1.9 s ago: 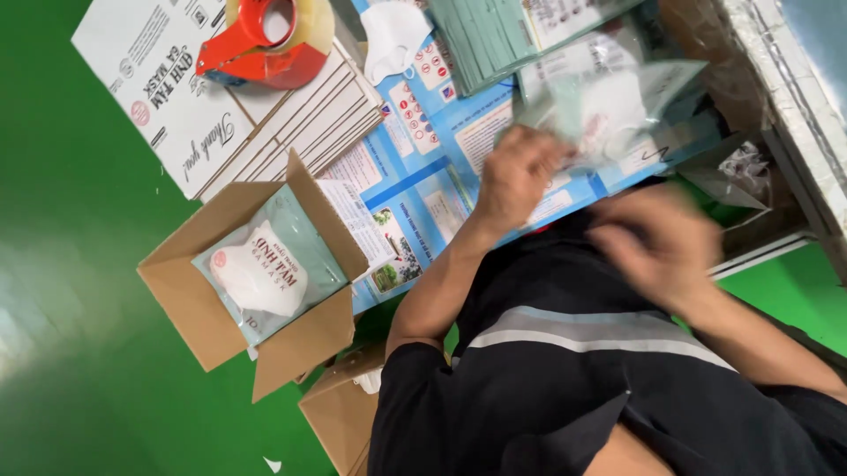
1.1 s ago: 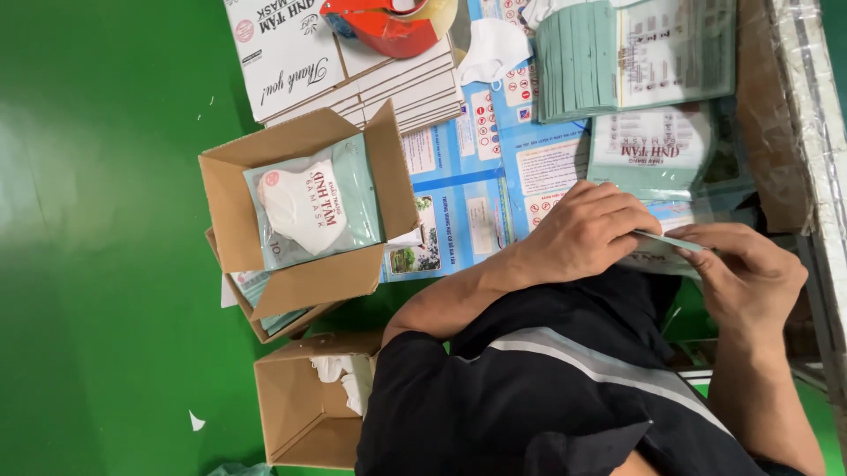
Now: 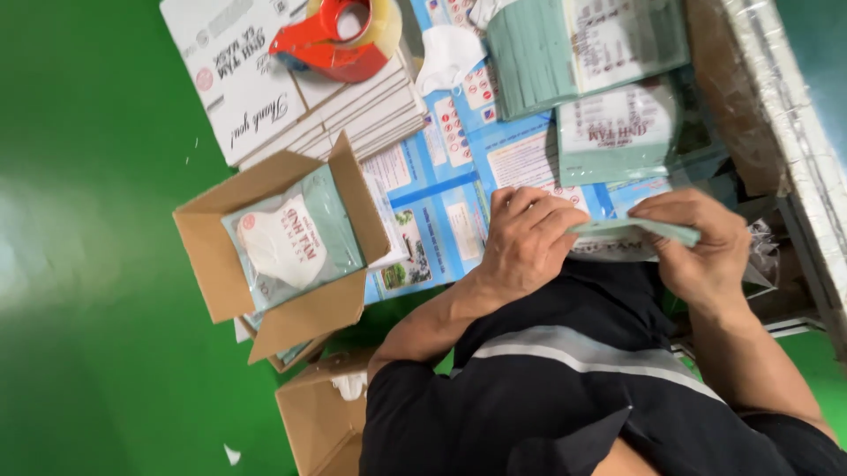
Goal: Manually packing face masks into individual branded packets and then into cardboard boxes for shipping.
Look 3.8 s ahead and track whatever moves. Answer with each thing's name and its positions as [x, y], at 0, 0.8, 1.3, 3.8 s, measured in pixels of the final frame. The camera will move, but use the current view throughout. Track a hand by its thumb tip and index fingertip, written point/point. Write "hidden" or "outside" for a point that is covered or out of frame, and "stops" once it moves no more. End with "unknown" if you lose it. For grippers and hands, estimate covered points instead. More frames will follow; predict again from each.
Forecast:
filled green mask packet: [627, 239] [250, 247] [321, 225] hidden
white printed cardboard shipping box: [287, 245] [287, 245] [287, 245] [342, 215]
left hand: [576, 232]/[582, 218] [256, 256]/[208, 237] [347, 260]/[323, 204] [317, 230]/[278, 220]

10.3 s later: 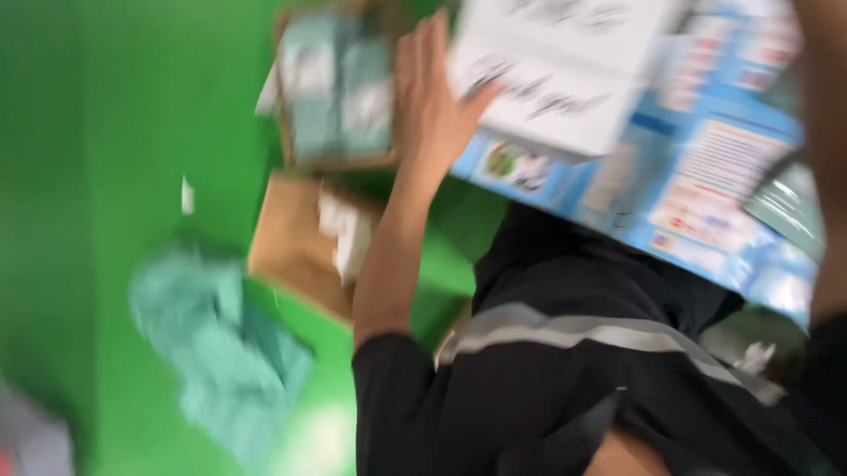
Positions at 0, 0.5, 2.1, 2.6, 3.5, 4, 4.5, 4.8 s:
white printed cardboard shipping box: [562, 63] [412, 184] hidden hidden hidden hidden hidden hidden
stack of white face masks: hidden hidden outside outside outside [698, 234] [808, 296] [833, 276]
left hand: [501, 81]/[438, 11] [359, 248]/[292, 212] outside outside outside [683, 229]/[689, 199] [789, 288]/[823, 204] [812, 278]/[792, 200]
right hand: outside [496, 125]/[431, 125] unknown

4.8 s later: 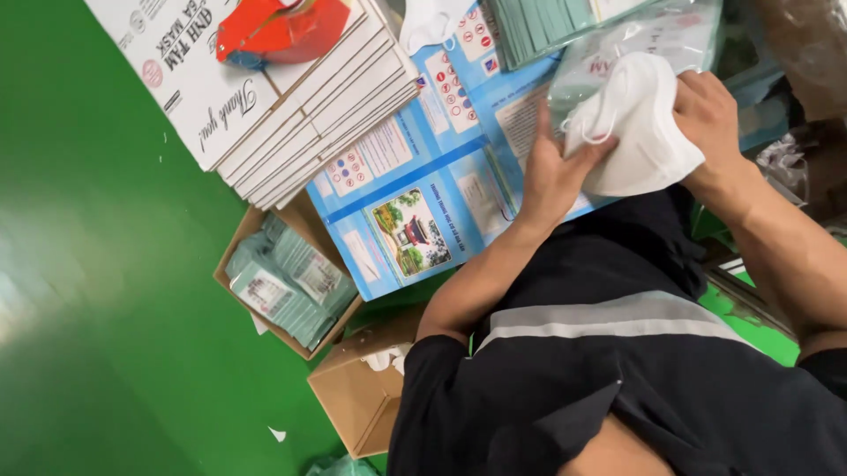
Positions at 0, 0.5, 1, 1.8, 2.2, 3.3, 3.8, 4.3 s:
stack of white face masks: [635, 126] [594, 186] [598, 203] [635, 189] [622, 199] [627, 167] [647, 200] hidden
green and clear branded mask packet: [635, 56] [603, 100] [621, 122] [681, 88] [670, 95] [635, 162] [642, 202] [598, 217]
stack of flattened white boxes: [262, 82] [262, 82] [262, 82] [269, 51] [343, 32] outside stops
left hand: [612, 147]/[569, 98] [575, 175]/[562, 161] [572, 198]/[561, 168] [194, 97]/[183, 84] [257, 64]/[243, 52] [545, 168]/[539, 158] [624, 213]/[610, 179] [573, 218]/[575, 207]
right hand: [638, 140]/[641, 113] [635, 126]/[645, 118] [615, 188]/[636, 115] [653, 157]/[653, 138] [638, 168]/[636, 130] [555, 240]/[558, 214] [667, 196]/[679, 186] [622, 212]/[610, 201]

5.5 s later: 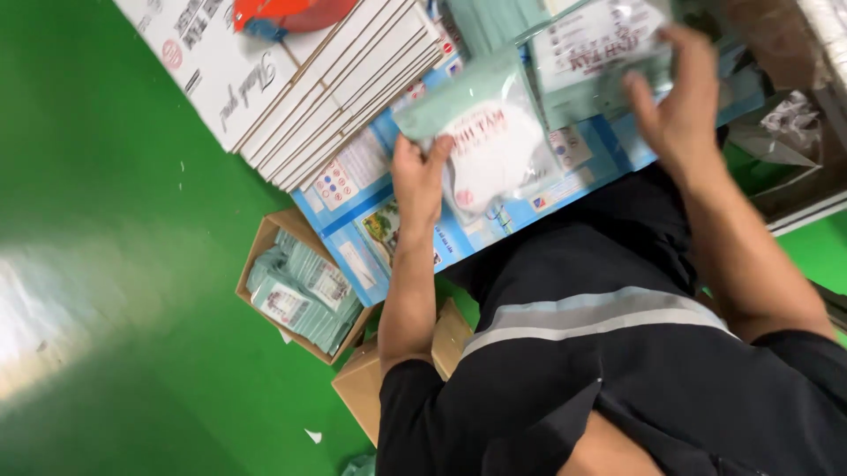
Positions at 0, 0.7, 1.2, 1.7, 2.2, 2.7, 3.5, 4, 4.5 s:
stack of white face masks: [492, 155] outside [476, 26] [433, 196] [431, 26] outside hidden hidden hidden
green and clear branded mask packet: [479, 136] outside [469, 26] [426, 182] [420, 20] outside hidden hidden hidden
thick bundle of empty green packets: [496, 21] [496, 21] [496, 21] [503, 1] outside outside [603, 177] [611, 140] [575, 162]
thin pile of empty green packets: [602, 56] [593, 58] [513, 89] stops
left hand: [458, 137]/[437, 112] outside outside [369, 181]/[380, 163] [333, 30]/outside outside [583, 167]/[577, 151] [329, 69]/[307, 38] [482, 162]/[468, 135]
right hand: [628, 86]/[658, 43] [620, 24]/outside [558, 1]/[536, 15] outside [727, 13]/[725, 21] outside [593, 135]/[577, 143] [546, 120]/[493, 176] [519, 116]/[476, 150]

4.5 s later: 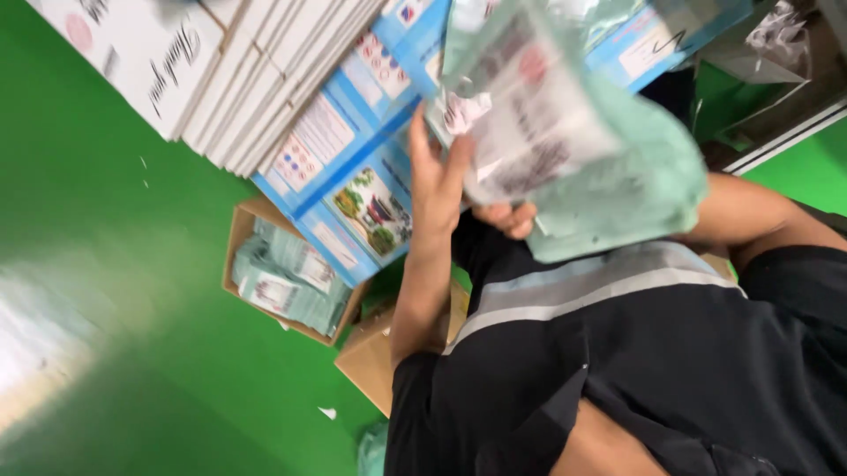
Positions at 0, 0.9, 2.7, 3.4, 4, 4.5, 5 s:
thick bundle of empty green packets: [562, 139] [607, 17] outside stops
second stack of white face masks: hidden hidden outside outside outside outside [483, 101]
left hand: [460, 140]/[442, 107] [561, 1]/outside unknown
right hand: [495, 84]/[451, 129] [663, 67]/[734, 19] outside outside outside outside [658, 19]/outside

